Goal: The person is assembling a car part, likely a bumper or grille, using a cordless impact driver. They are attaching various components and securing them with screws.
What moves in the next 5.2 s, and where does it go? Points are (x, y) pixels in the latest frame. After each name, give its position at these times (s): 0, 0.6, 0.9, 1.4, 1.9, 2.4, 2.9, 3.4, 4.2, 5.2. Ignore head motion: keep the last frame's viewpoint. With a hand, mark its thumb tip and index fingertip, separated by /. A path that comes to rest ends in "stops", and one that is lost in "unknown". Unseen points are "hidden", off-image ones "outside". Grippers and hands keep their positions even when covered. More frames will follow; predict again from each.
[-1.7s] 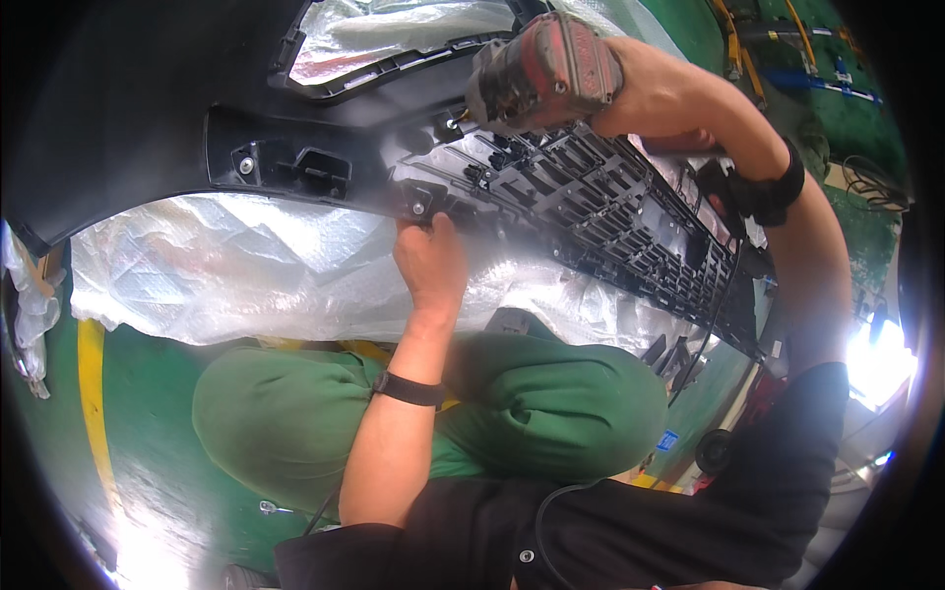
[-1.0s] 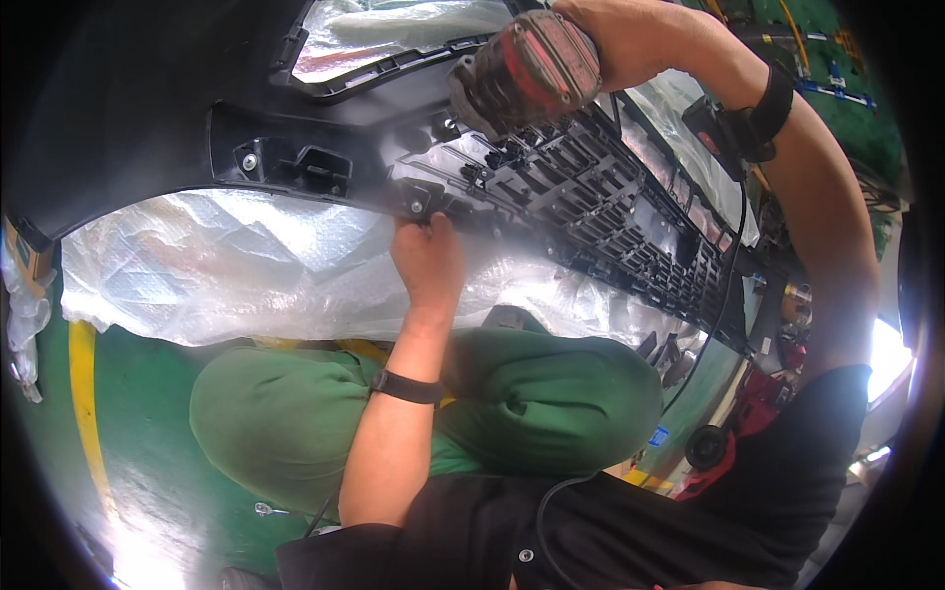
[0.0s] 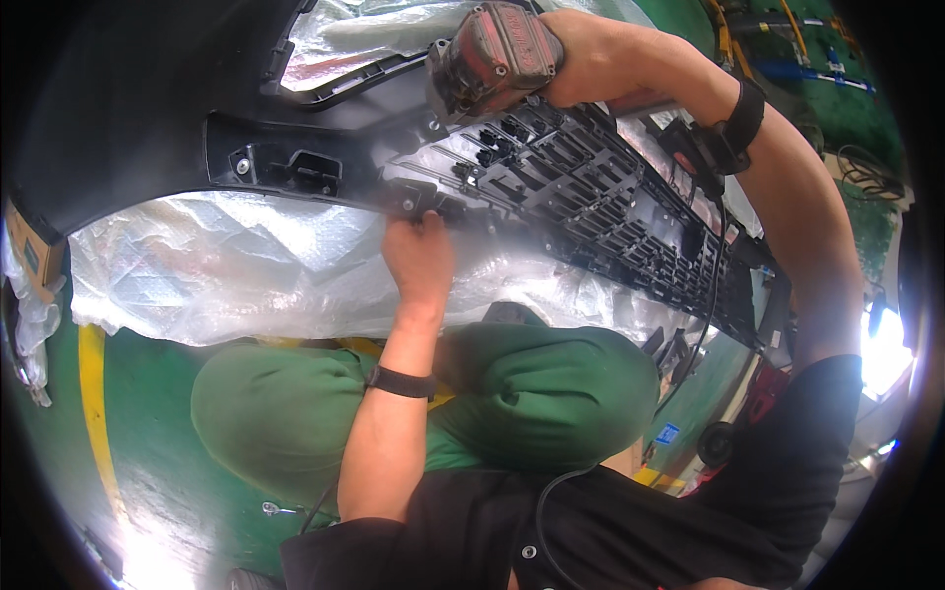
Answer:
red and grey cordless impact driver: (495, 62) (457, 58) (474, 64) (542, 57) (639, 189) (637, 234) (575, 284) (553, 288) (554, 286) (603, 255)
yellow-banded screwdriver bit with socket adapter: hidden hidden hidden hidden (485, 90) (432, 109) hidden hidden hidden hidden
left hand: (425, 212)/(424, 200) (421, 214)/(416, 202) (421, 214)/(419, 204) (428, 218)/(438, 234) (481, 123)/(474, 110) (490, 125)/(503, 128) (481, 114)/(488, 110) (485, 96)/(492, 86) (484, 103)/(492, 97) (485, 107)/(497, 94)
right hand: (554, 91)/(535, 75) (543, 87)/(519, 82) (537, 73)/(534, 66) (592, 98)/(571, 70) (615, 230)/(607, 203) (621, 275)/(608, 241) (571, 323)/(562, 297) (557, 327)/(545, 297) (556, 321)/(547, 295) (586, 293)/(584, 266)

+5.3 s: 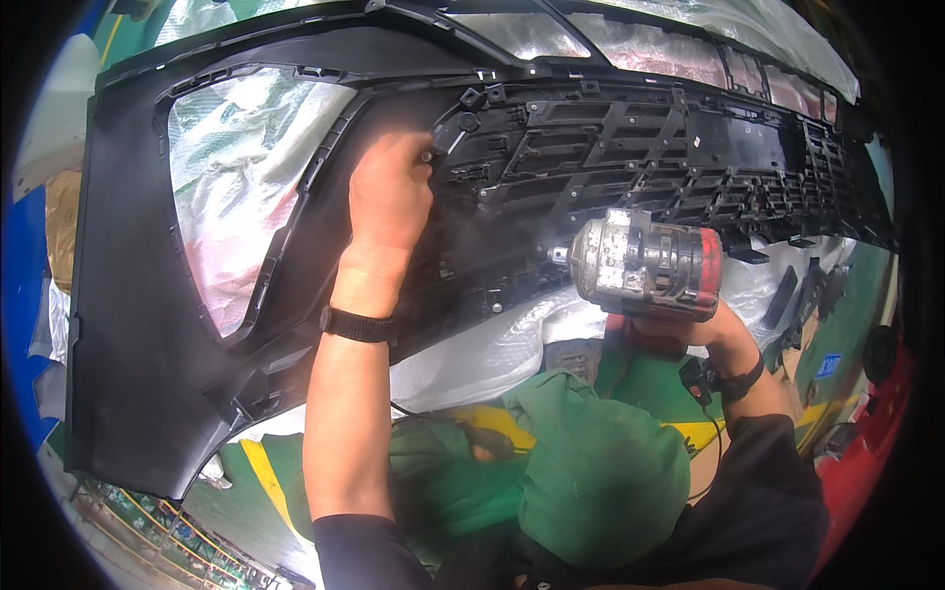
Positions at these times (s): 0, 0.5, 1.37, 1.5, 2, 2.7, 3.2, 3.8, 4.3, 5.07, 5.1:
red and grey cordless impact driver: (648, 268) (647, 253) (628, 236) (606, 184) (416, 164) (414, 150) (394, 150) (381, 155) (389, 146) stops
left hand: (422, 164)/(423, 140) (387, 180)/(373, 159) (505, 261)/(518, 227) (478, 225)/(485, 188) (413, 152)/(406, 136) (419, 145)/(412, 132) (420, 151)/(407, 134) (418, 152)/(399, 130) (416, 155)/(402, 130) (429, 160)/(409, 125) (429, 161)/(408, 124)
right hand: (632, 329)/(621, 297) (629, 316)/(620, 285) (628, 310)/(606, 267) (631, 271)/(601, 226) (538, 168)/(563, 148) (534, 147)/(551, 122) (519, 119)/(535, 98) (460, 102)/(459, 87) (474, 93)/(466, 78) (489, 121)/(499, 108) (492, 119)/(502, 106)

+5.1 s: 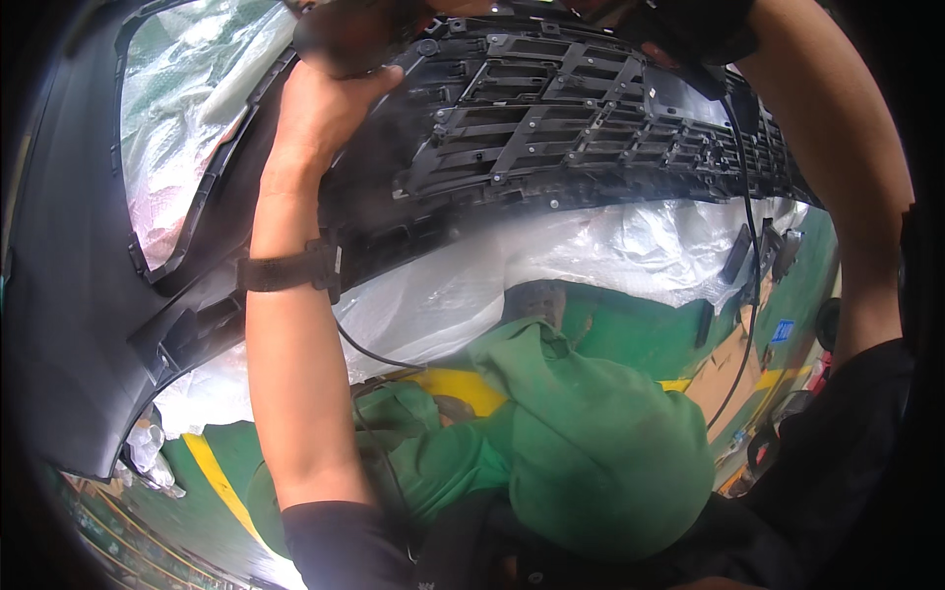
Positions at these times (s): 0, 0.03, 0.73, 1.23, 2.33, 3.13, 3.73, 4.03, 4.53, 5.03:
red and grey cordless impact driver: (359, 29) (358, 27) (352, 8) (366, 13) (663, 170) (596, 244) (583, 241) stops
yellow-banded screwdriver bit with socket adapter: hidden hidden hidden hidden (549, 177) (537, 255) hidden hidden hidden hidden
left hand: (390, 75)/(372, 45) (390, 75)/(371, 43) (340, 68)/(347, 22) (374, 29)/outside (467, 150)/(481, 130) (447, 209)/(457, 204) (439, 213)/(447, 202) (438, 248)/(444, 230) (441, 249)/(438, 234) (445, 250)/(440, 241)
right hand: (473, 3)/outside (476, 2)/outside outside outside (660, 242)/(630, 203) (604, 290)/(583, 281) (590, 287)/(574, 282) stops

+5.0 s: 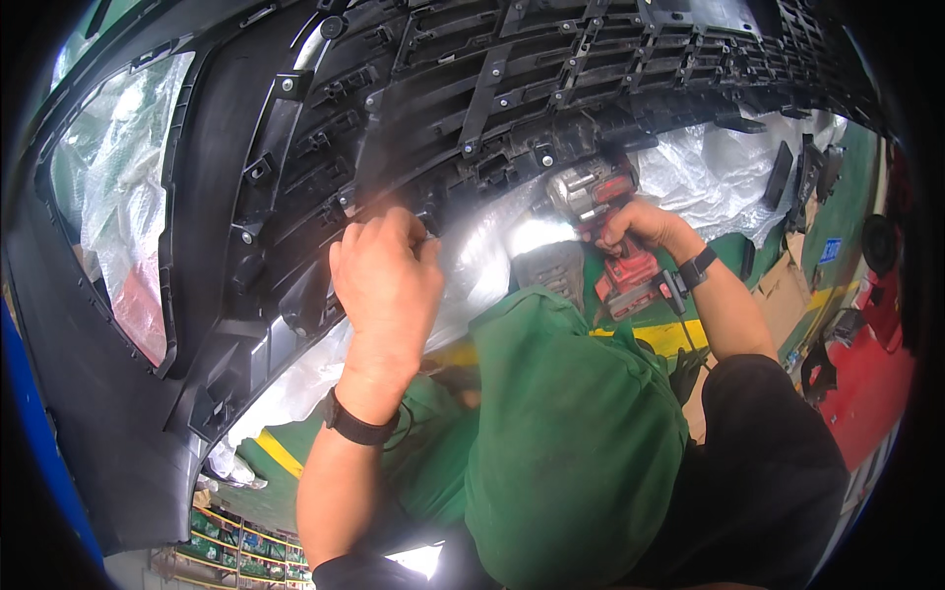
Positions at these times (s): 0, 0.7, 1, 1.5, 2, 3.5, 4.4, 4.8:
red and grey cordless impact driver: (594, 190) (592, 192) (590, 192) (592, 189) (590, 189) (628, 240) (662, 222) (658, 208)
left hand: (425, 245)/(414, 240) (425, 244)/(415, 240) (426, 244)/(416, 243) (433, 236)/(419, 238) (434, 235)/(417, 243) (467, 222)/(531, 199) (504, 149)/(489, 141) (489, 153)/(479, 145)
right hand: (612, 241)/(587, 233) (608, 238)/(585, 226) (607, 237)/(587, 225) (606, 238)/(585, 224) (610, 240)/(587, 232) (637, 287)/(612, 241) (663, 278)/(652, 247) (659, 257)/(648, 232)

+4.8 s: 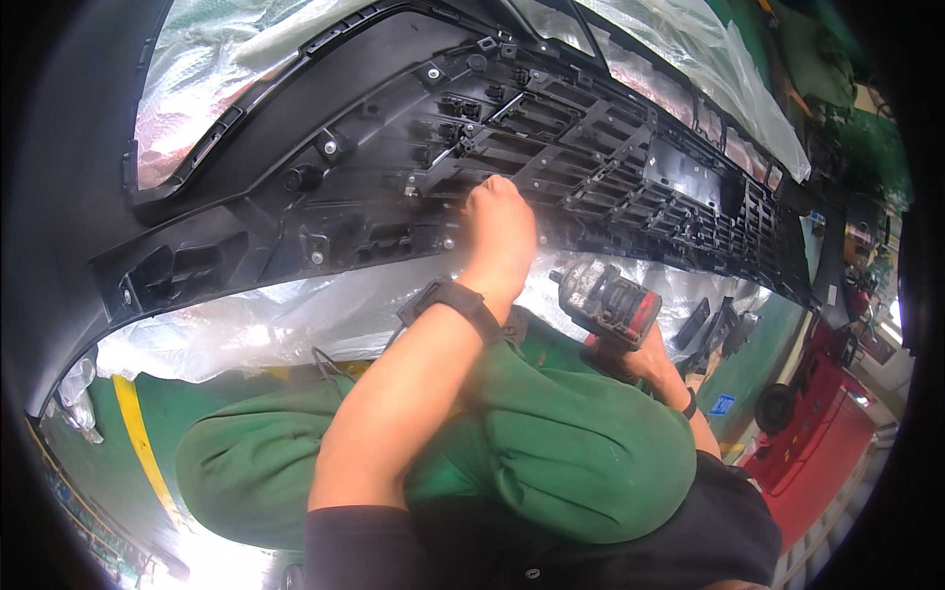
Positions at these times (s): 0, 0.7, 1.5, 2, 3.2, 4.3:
red and grey cordless impact driver: (608, 302) (579, 292) (579, 289) (582, 288) (556, 283) (557, 235)
yellow-banded screwdriver bit with socket adapter: hidden (418, 239) (420, 243) (439, 250) hidden hidden
left hand: (501, 217)/(494, 209) (425, 253)/(411, 227) (428, 251)/(409, 229) (444, 256)/(437, 234) (484, 261)/(492, 234) (481, 249)/(480, 220)
right hand: (598, 339)/(595, 318) (563, 326)/(558, 295) (565, 327)/(564, 295) (566, 325)/(560, 294) (596, 285)/(593, 249) (589, 285)/(581, 239)

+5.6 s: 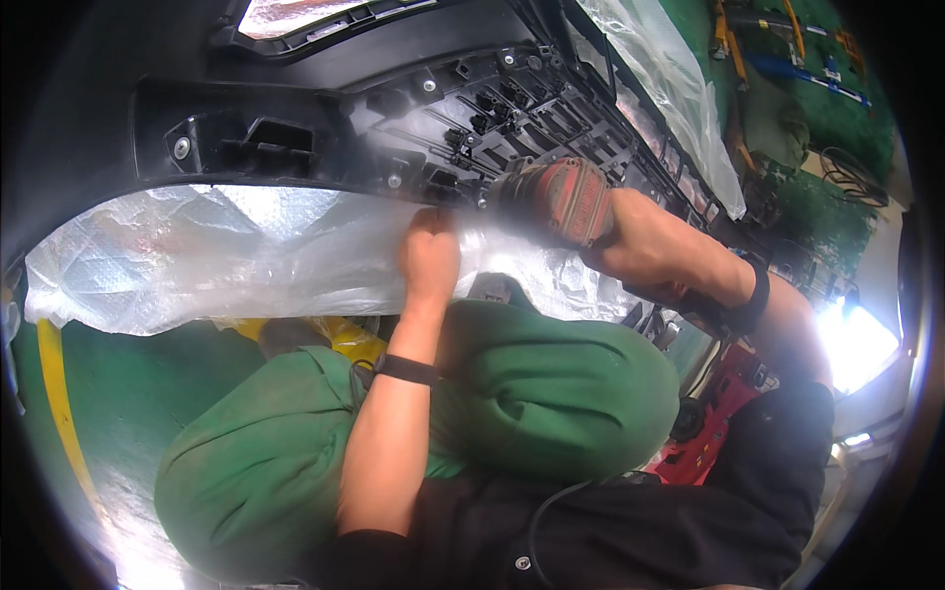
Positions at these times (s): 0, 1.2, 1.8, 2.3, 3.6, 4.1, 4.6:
red and grey cordless impact driver: (554, 204) (568, 290) (588, 298) (592, 287) stops
yellow-banded screwdriver bit with socket adapter: (484, 202) hidden hidden (551, 244) stops
left hand: (444, 238)/(450, 214) (506, 220)/(522, 229) (543, 238)/(557, 251) stops
right hand: (594, 246)/(588, 234) (564, 317)/(555, 293) (578, 322)/(578, 307) (581, 315)/(585, 306) (584, 315)/(588, 306) (588, 310)/(587, 297) (587, 309)/(590, 298)

